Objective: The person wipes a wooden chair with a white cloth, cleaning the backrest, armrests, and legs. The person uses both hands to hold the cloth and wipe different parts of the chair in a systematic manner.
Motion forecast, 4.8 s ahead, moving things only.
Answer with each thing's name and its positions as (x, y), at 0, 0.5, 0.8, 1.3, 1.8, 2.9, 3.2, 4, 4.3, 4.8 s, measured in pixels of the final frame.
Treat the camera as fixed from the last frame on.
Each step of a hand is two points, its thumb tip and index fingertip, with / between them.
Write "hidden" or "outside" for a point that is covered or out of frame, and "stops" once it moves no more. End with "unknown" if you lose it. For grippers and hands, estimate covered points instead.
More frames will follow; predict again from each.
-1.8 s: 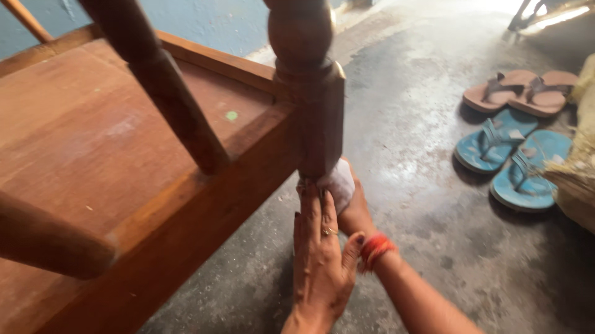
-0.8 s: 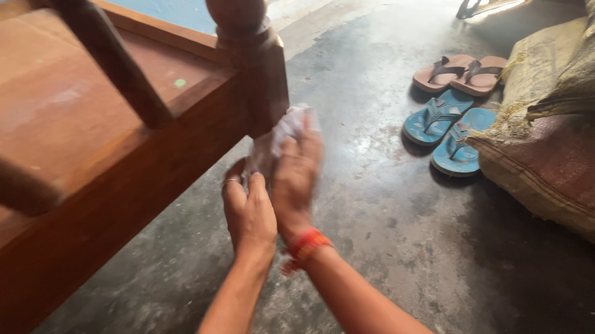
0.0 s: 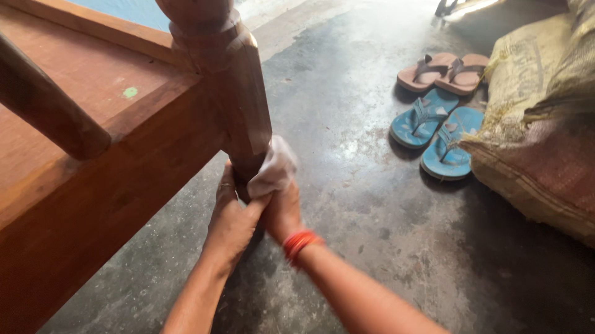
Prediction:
white cloth: (275, 167) (287, 167) (294, 192) (259, 176) (196, 211) hidden outside hidden hidden hidden
left hand: (271, 187)/(247, 157) (269, 199)/(254, 168) (276, 239)/(250, 210) (234, 306)/(223, 228) outside unknown
right hand: (259, 172)/(266, 157) (244, 200)/(272, 180) (250, 208)/(245, 207) (225, 252)/(219, 254) (146, 240)/(145, 237) unknown

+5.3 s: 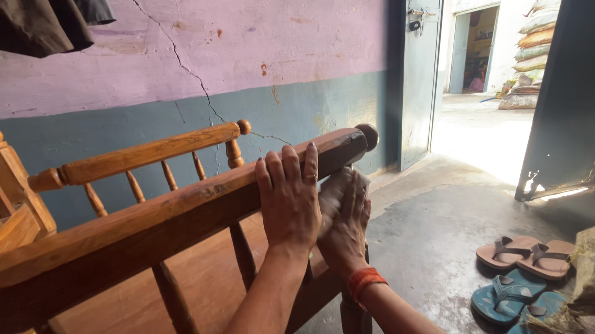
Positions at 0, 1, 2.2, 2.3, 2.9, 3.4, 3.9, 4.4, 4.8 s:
white cloth: (337, 193) (284, 162) (54, 239) (86, 198) outside outside outside outside outside
left hand: (308, 186)/(307, 144) (276, 189)/(240, 197) outside outside outside outside outside outside outside
right hand: (320, 222)/(342, 182) (295, 149)/(290, 143) (90, 225)/(117, 240) (103, 219)/(149, 229) outside outside outside outside outside

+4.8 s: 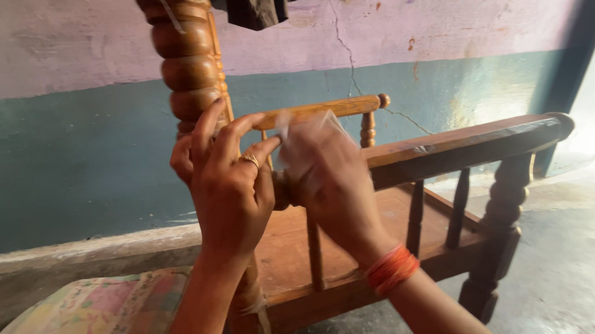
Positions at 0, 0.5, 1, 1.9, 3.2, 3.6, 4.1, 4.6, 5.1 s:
white cloth: (302, 139) (338, 161) (292, 165) (326, 167) (470, 130) (380, 144) (425, 131) (492, 117) (472, 123)
left hand: (259, 161)/(273, 148) (229, 176)/(209, 135) (235, 179)/(211, 135) (247, 176)/(251, 158) (404, 171)/(365, 142) (409, 167)/(365, 131) (453, 162)/(389, 126) (438, 143)/(419, 122) (485, 161)/(429, 121)
right hand: (291, 171)/(304, 124) (249, 164)/(272, 178) (248, 235)/(245, 177) (312, 202)/(313, 172) (446, 150)/(455, 122) (385, 147)/(384, 156) (418, 134)/(415, 120) (488, 115)/(481, 124) (475, 124)/(466, 124)

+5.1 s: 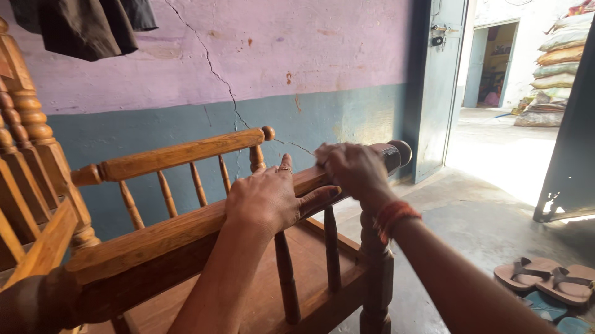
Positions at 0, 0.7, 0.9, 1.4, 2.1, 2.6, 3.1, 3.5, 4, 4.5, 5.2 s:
white cloth: (327, 156) (312, 162) (343, 148) (302, 165) (228, 199) (190, 259) (305, 190) (313, 179) (337, 170) (362, 149) (379, 179)
left hand: (335, 200)/(283, 158) (320, 214)/(275, 164) (327, 214)/(278, 164) (281, 187)/(271, 163) (145, 291)/(65, 227) (147, 326)/(99, 231) (258, 280)/(196, 207) (311, 263)/(241, 190) (369, 224)/(307, 167) (345, 209)/(346, 167) (350, 215)/(362, 154)
right hand: (329, 157)/(322, 157) (319, 152)/(309, 166) (345, 141)/(346, 161) (304, 159)/(306, 171) (225, 206)/(245, 208) (103, 303)/(97, 258) (289, 189)/(295, 165) (305, 185)/(312, 159) (326, 189)/(328, 162) (370, 159)/(369, 142) (362, 192)/(387, 189)

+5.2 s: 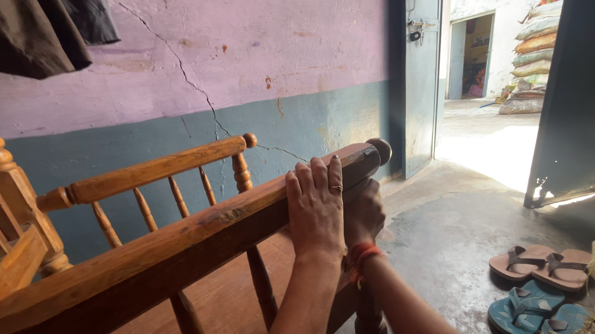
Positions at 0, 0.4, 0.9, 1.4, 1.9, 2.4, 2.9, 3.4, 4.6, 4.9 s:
white cloth: (355, 178) (366, 194) (358, 193) (356, 206) (366, 206) (359, 225) (359, 236) (366, 237) (178, 212) (151, 207)
left hand: (326, 219)/(332, 156) (333, 207)/(332, 155) (335, 198)/(332, 156) (333, 207)/(331, 160) (336, 210)/(337, 160) (322, 309)/(344, 275) (343, 323)/(343, 271) outside/(353, 294) (190, 298)/(115, 221) (150, 301)/(52, 224)
right hand: (341, 192)/(367, 187) (353, 197)/(345, 192) (342, 203)/(363, 184) (333, 209)/(371, 190) (347, 211)/(352, 203) (345, 236)/(372, 217) (343, 242)/(373, 226) (350, 251)/(365, 233) (170, 239)/(194, 233) (143, 232)/(173, 236)

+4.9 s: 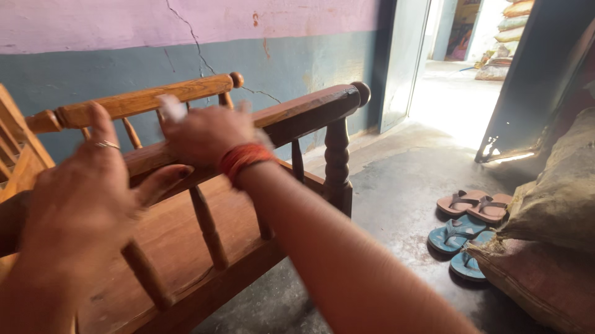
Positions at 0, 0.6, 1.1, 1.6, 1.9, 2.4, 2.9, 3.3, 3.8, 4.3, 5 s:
white cloth: (174, 109) (183, 135) (73, 194) (116, 257) (107, 260) (136, 296) (112, 331) outside outside outside outside
left hand: (186, 170)/(100, 109) (100, 229)/(59, 149) (103, 234)/(36, 176) (114, 326)/(47, 269) outside/(48, 286) outside/(62, 302) outside outside outside outside outside
right hand: (169, 127)/(191, 138) (159, 135)/(183, 121) (46, 214)/(63, 162) (120, 286)/(111, 228) (121, 278)/(112, 236) (108, 315)/(106, 265) outside/(72, 330) outside/(79, 330) outside outside outside

